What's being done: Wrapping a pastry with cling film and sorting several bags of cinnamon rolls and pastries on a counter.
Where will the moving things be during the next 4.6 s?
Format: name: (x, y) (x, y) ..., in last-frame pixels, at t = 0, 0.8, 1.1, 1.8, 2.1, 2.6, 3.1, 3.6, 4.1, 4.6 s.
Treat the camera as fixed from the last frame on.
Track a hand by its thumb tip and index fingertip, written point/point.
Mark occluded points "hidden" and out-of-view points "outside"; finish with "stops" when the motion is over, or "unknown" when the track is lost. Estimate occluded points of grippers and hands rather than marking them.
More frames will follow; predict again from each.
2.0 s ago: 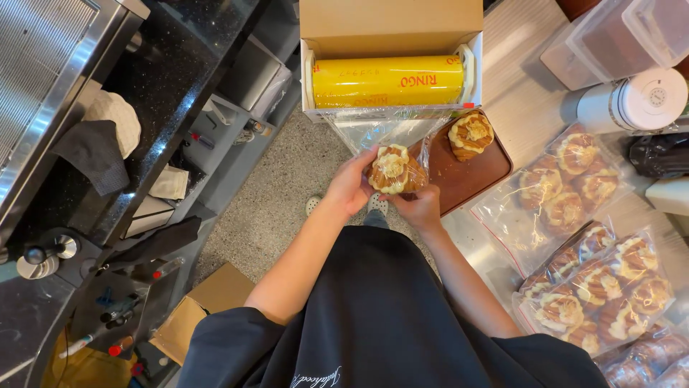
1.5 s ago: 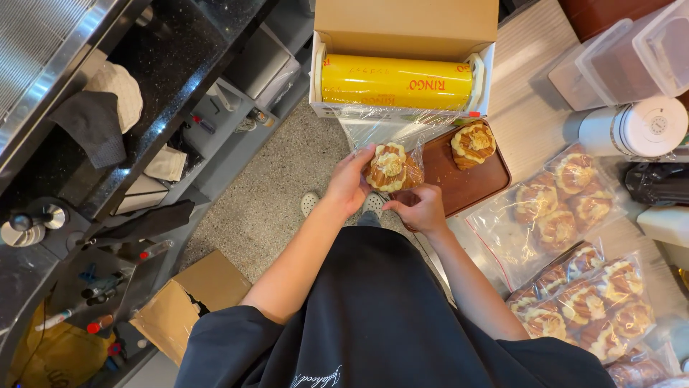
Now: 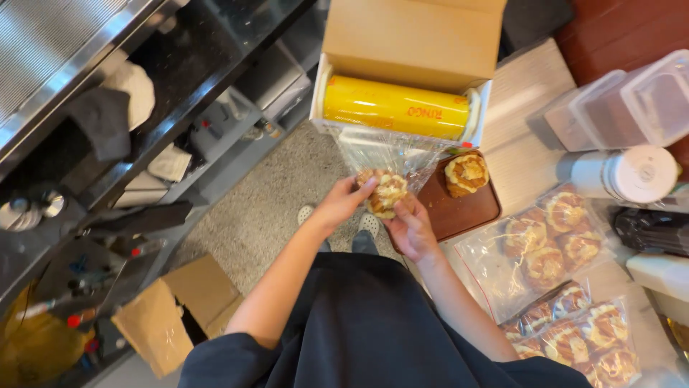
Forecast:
almond-topped croissant: (384, 192) (389, 188) (385, 189) (374, 210) (365, 266) outside outside outside outside outside
sheet of clear cling film: (390, 156) (410, 178) (411, 174) (401, 192) (404, 247) outside outside outside outside outside
small red slide cutter: (466, 144) hidden hidden (322, 116) (319, 129) hidden hidden hidden hidden hidden
left hand: (374, 182)/(380, 183) (469, 154)/(464, 152) (423, 139)/(426, 142) (319, 125)/(322, 117) (403, 227)/(411, 207) outside outside outside outside outside
right hand: (398, 203)/(390, 182) (401, 202)/(404, 186) (400, 203)/(402, 188) (392, 231)/(393, 213) (380, 290)/(391, 263) outside outside outside outside outside

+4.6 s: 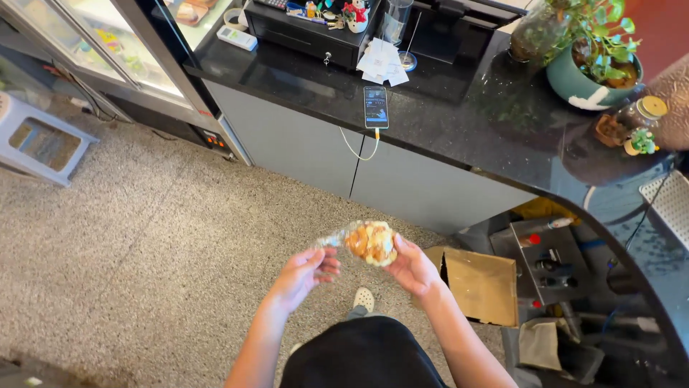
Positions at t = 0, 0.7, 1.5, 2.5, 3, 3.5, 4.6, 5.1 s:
almond-topped croissant: (370, 242) (381, 188) (278, 148) (298, 135) (256, 143) (241, 109) (246, 159) (283, 319)
sheet of clear cling film: (336, 238) (353, 183) (267, 150) (293, 134) (256, 143) (241, 109) (246, 159) (283, 319)
left hand: (315, 248)/(335, 252) (342, 179)/(345, 183) (264, 156)/(270, 154) (273, 149)/(279, 149) (241, 131)/(248, 133) (248, 118)/(229, 77) (219, 168)/(254, 124) (240, 343)/(307, 293)
right hand: (398, 235)/(381, 231) (406, 178)/(389, 177) (291, 127)/(281, 130) (317, 124)/(306, 125) (266, 126)/(261, 129) (248, 96)/(244, 103) (273, 172)/(262, 149) (299, 359)/(306, 327)

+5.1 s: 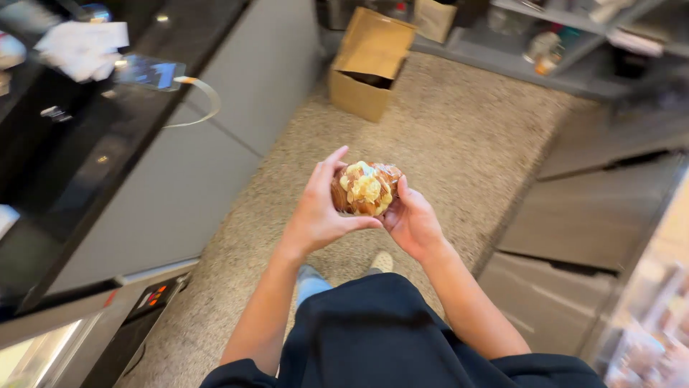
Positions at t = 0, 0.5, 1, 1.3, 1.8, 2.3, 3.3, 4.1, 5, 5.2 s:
almond-topped croissant: (365, 189) (535, 144) (688, 105) outside outside outside outside stops
sheet of clear cling film: (365, 189) (536, 143) outside outside outside outside outside outside hidden hidden
left hand: (379, 224)/(346, 147) (516, 143)/(517, 134) (669, 84)/(664, 93) outside outside outside outside outside outside outside
right hand: (404, 176)/(377, 169) (585, 155)/(550, 136) outside outside outside outside outside outside outside outside

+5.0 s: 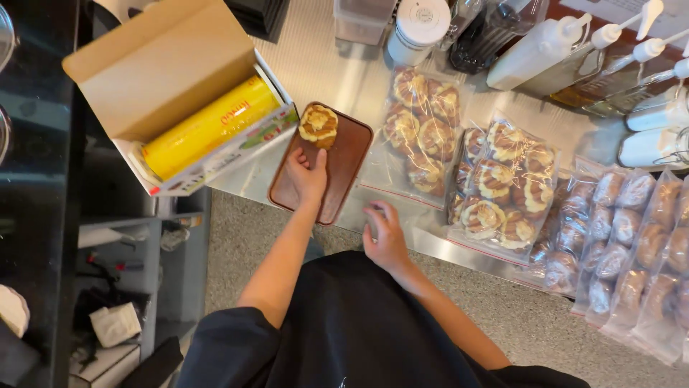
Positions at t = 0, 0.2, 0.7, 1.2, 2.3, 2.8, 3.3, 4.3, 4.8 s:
almond-topped croissant: (319, 125) (319, 125) (319, 125) (319, 125) (319, 125) (319, 125) (319, 125) (319, 158) (308, 157)
yellow cling film roll: (211, 126) (211, 126) (211, 126) (211, 126) (163, 134) (208, 125) stops
sheet of clear cling film: hidden hidden (214, 149) (229, 147) (188, 171) (261, 195) (233, 176) (251, 177) (247, 174)
left hand: (323, 151)/(305, 147) (322, 144)/(317, 143) (136, 164)/(148, 176) (170, 167)/(183, 173) (92, 246)/(124, 242) (235, 287)/(249, 285) (318, 159)/(307, 156) (328, 166)/(300, 150) (313, 163)/(298, 148)
right hand: (367, 227)/(366, 210) (339, 215)/(339, 206) (282, 107)/(282, 112) (268, 101)/(272, 113) (298, 93)/(288, 114) (346, 202)/(338, 212) (325, 197)/(306, 206) (333, 205)/(319, 215) (336, 189)/(321, 204)

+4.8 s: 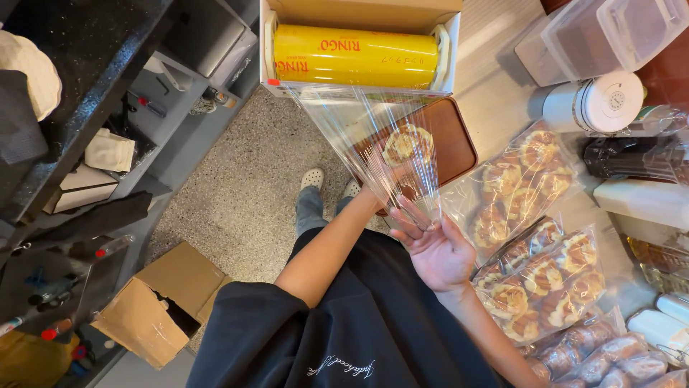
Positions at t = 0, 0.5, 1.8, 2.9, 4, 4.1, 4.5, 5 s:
almond-topped croissant: (408, 148) (371, 137) (362, 136) (353, 133) (353, 141) stops
sheet of clear cling film: (377, 142) (373, 142) (357, 128) (345, 125) (330, 131) (334, 130) (353, 119) (356, 115)
left hand: (421, 163)/(411, 136) (381, 153)/(365, 131) (360, 158)/(347, 125) (357, 162)/(340, 133) (283, 191)/(282, 190) (287, 183)/(289, 181) (346, 152)/(347, 150) (345, 126)/(348, 131)
right hand: (450, 217)/(434, 225) (450, 218)/(433, 226) (375, 172)/(365, 175) (378, 131)/(360, 127) (374, 138)/(357, 134) (376, 138)/(358, 135) (378, 139)/(362, 138) (374, 139)/(364, 139)

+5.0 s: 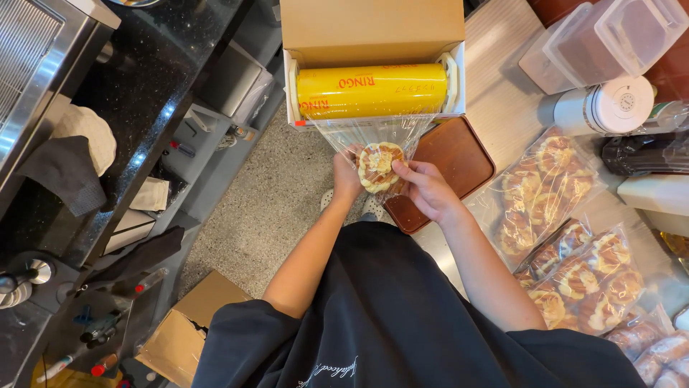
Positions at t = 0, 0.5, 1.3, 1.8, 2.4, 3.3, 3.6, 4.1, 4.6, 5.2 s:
almond-topped croissant: (381, 167) (383, 168) (382, 159) (382, 157) (383, 165) (387, 172) (391, 187) (370, 233) (329, 273) (219, 323)
sheet of clear cling film: (377, 140) (377, 139) (380, 135) (380, 133) (381, 135) (357, 138) (363, 137) (363, 214) (311, 266) (198, 341)
left hand: (367, 151)/(370, 154) (369, 152)/(355, 125) (374, 191)/(374, 191) (372, 175)/(367, 171) (349, 182)/(348, 166) (425, 119)/(426, 115) (456, 115)/(457, 112) (383, 176)/(372, 177) (319, 233)/(315, 236) (145, 347)/(187, 326)
right hand: (398, 162)/(387, 162) (399, 163)/(388, 157) (404, 156)/(386, 153) (402, 156)/(387, 150) (399, 168)/(386, 160) (393, 171)/(385, 159) (394, 183)/(385, 169) (383, 239)/(366, 222) (342, 277)/(311, 240) (220, 319)/(217, 309)

